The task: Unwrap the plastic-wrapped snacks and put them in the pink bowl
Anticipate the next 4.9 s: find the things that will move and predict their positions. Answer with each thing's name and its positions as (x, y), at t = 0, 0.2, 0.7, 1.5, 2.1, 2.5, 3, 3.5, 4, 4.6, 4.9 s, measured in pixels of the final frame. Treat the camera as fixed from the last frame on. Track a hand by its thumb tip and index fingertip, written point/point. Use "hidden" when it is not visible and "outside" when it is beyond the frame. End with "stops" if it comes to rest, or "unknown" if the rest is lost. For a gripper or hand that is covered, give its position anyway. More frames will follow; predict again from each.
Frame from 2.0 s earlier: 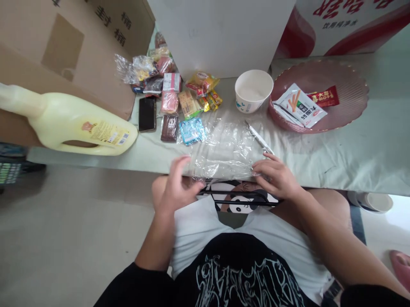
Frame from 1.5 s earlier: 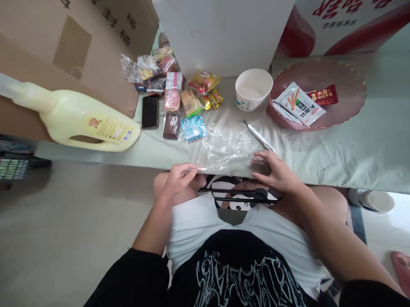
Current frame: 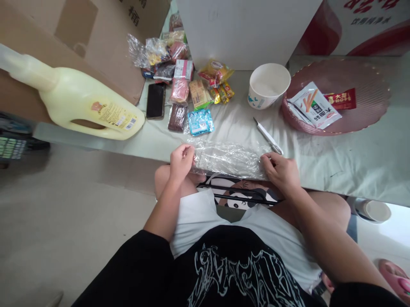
clear plastic wrap sheet: (227, 159) (225, 161) (225, 161) (228, 140) (242, 130) (245, 130) (252, 137) (261, 137) (246, 132) (246, 130) (249, 133)
left hand: (194, 148)/(194, 151) (190, 150)/(190, 157) (191, 154)/(185, 141) (229, 138)/(241, 125) (222, 127)/(227, 129) (231, 137)/(226, 124) (228, 147)/(235, 140) (246, 119)/(245, 126) (237, 116)/(235, 120) (236, 125)/(238, 129) (228, 121)/(229, 126)
right hand: (263, 156)/(261, 160) (259, 158)/(259, 159) (255, 162)/(260, 146) (232, 149)/(227, 129) (241, 139)/(250, 145) (256, 141)/(272, 120) (264, 152)/(262, 143) (282, 126)/(281, 130) (247, 136)/(253, 138) (255, 129)/(252, 129) (264, 126)/(259, 134)

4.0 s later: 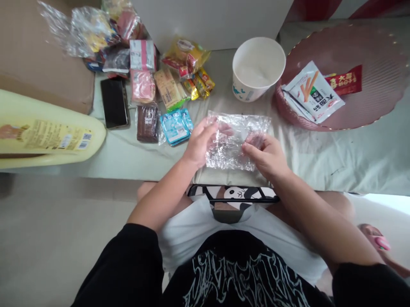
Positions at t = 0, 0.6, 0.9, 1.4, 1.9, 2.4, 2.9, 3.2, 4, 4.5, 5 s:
clear plastic wrap sheet: (236, 142) (236, 138) (241, 145) (238, 139) (240, 141) (239, 143) (238, 146) (213, 114) (239, 88) (253, 75) (253, 75)
white utility knife: (256, 129) (256, 129) (256, 129) (256, 129) (256, 129) (256, 129) (256, 129) (251, 124) (263, 122) (257, 124) (254, 123)
bundle of yellow and red-white snack packets: (186, 56) (186, 56) (186, 56) (186, 56) (186, 56) (186, 56) (186, 56) (186, 56) (189, 56) (190, 56) (147, 0)
left hand: (222, 122)/(221, 123) (223, 133)/(225, 133) (211, 129)/(215, 134) (220, 135)/(217, 125) (242, 151)/(241, 127) (236, 137)/(238, 136) (237, 148)/(233, 142) (216, 106)/(204, 109) (260, 91)/(267, 85) (200, 67)/(193, 39) (167, 11)/outside
right hand: (238, 145)/(245, 145) (246, 135)/(242, 132) (258, 133)/(253, 140) (239, 147)/(245, 141) (235, 150)/(242, 154) (241, 140)/(252, 134) (247, 131)/(247, 142) (263, 121)/(258, 135) (297, 111)/(280, 128) (267, 125)/(260, 138) (260, 128)/(258, 139)

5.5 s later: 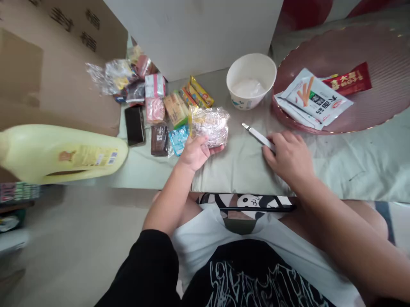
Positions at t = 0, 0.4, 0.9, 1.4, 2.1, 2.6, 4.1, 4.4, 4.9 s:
white utility knife: (260, 137) (256, 133) (240, 145) (247, 140) (254, 132) stops
bundle of yellow and red-white snack packets: (209, 127) (212, 126) (222, 128) (212, 125) (218, 131) (233, 145) (236, 155) (237, 150) (224, 153)
clear plastic wrap sheet: (210, 127) (214, 127) (224, 128) (214, 125) (220, 131) (233, 145) (224, 152) (224, 146) (229, 152)
left hand: (210, 134)/(211, 123) (212, 138)/(199, 114) (227, 144)/(215, 121) (214, 137)/(195, 114) (222, 142)/(208, 121) (231, 152)/(225, 133) (213, 134)/(208, 141) (203, 132)/(200, 136) (189, 134)/(182, 126)
right hand: (265, 146)/(265, 141) (262, 142)/(256, 142) (247, 150)/(237, 146) (257, 144)/(249, 144) (262, 140)/(257, 133) (249, 146)/(247, 133) (244, 152)/(238, 159) (258, 150)/(250, 157) (277, 144)/(266, 151)

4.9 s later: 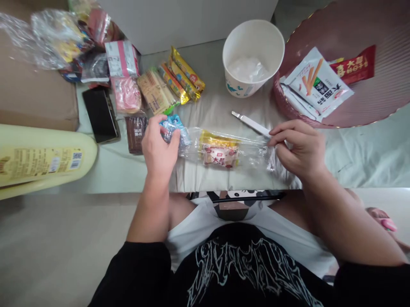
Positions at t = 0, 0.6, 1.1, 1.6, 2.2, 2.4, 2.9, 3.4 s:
bundle of yellow and red-white snack packets: (220, 150) (220, 153) (221, 148) (221, 148) (221, 148) (220, 151) (229, 164) outside
clear plastic wrap sheet: (225, 150) (225, 156) (232, 150) (220, 160) (225, 161) (224, 161) (220, 154) (241, 158)
left hand: (177, 129)/(166, 119) (216, 170)/(213, 154) (213, 152)/(208, 154) (223, 194)/(205, 199) (194, 142)/(199, 127) (196, 130)/(199, 140) (188, 111)/(195, 126) (205, 122)/(205, 133)
right hand: (278, 140)/(268, 148) (243, 165)/(237, 152) (262, 147)/(259, 147) (251, 173)/(252, 177) (254, 150)/(249, 139) (232, 170)/(223, 160) (230, 166)/(224, 155) (323, 128)/outside

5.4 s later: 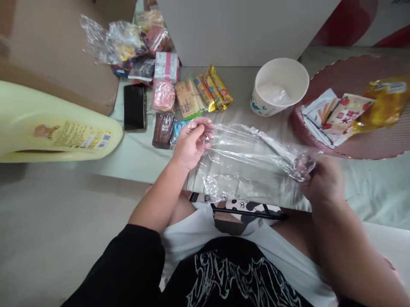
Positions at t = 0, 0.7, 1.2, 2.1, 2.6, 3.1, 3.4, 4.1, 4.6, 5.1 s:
clear plastic wrap sheet: (247, 160) (245, 165) (260, 165) (238, 189) (241, 201) (244, 193) (246, 194) (256, 201) (255, 163) (248, 171)
left hand: (208, 124)/(208, 125) (205, 119)/(207, 133) (222, 132)/(223, 137) (192, 163)/(191, 172) (183, 172)/(190, 166) (200, 179)/(194, 167) (201, 196)/(198, 183) (198, 189)/(202, 186) (216, 118)/(209, 127) (219, 129)/(210, 134)
right hand: (301, 154)/(297, 170) (303, 152)/(286, 166) (333, 136)/(315, 164) (293, 175)/(283, 172) (301, 194)/(295, 187) (288, 190)/(295, 175) (292, 190)/(291, 176) (320, 197)/(319, 192) (314, 156)/(310, 156) (286, 167)/(290, 163)

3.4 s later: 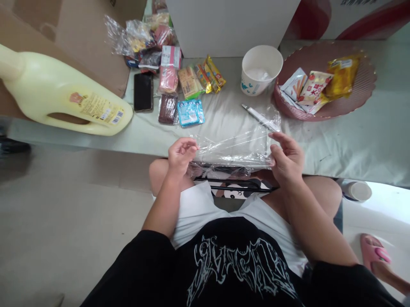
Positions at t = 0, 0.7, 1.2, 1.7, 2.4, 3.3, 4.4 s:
clear plastic wrap sheet: (234, 148) (240, 146) (240, 124) (235, 132) (222, 131) (239, 113) (237, 113)
left hand: (197, 146)/(195, 143) (195, 138)/(198, 138) (209, 89)/(204, 99) (212, 99)/(205, 105) (226, 114)/(226, 112) (233, 122)/(235, 119) (225, 117)/(225, 118)
right hand: (269, 143)/(270, 136) (287, 138)/(286, 136) (282, 111)/(280, 112) (264, 124)/(269, 125) (231, 145)/(231, 130) (249, 114)/(259, 108) (254, 117)/(252, 117)

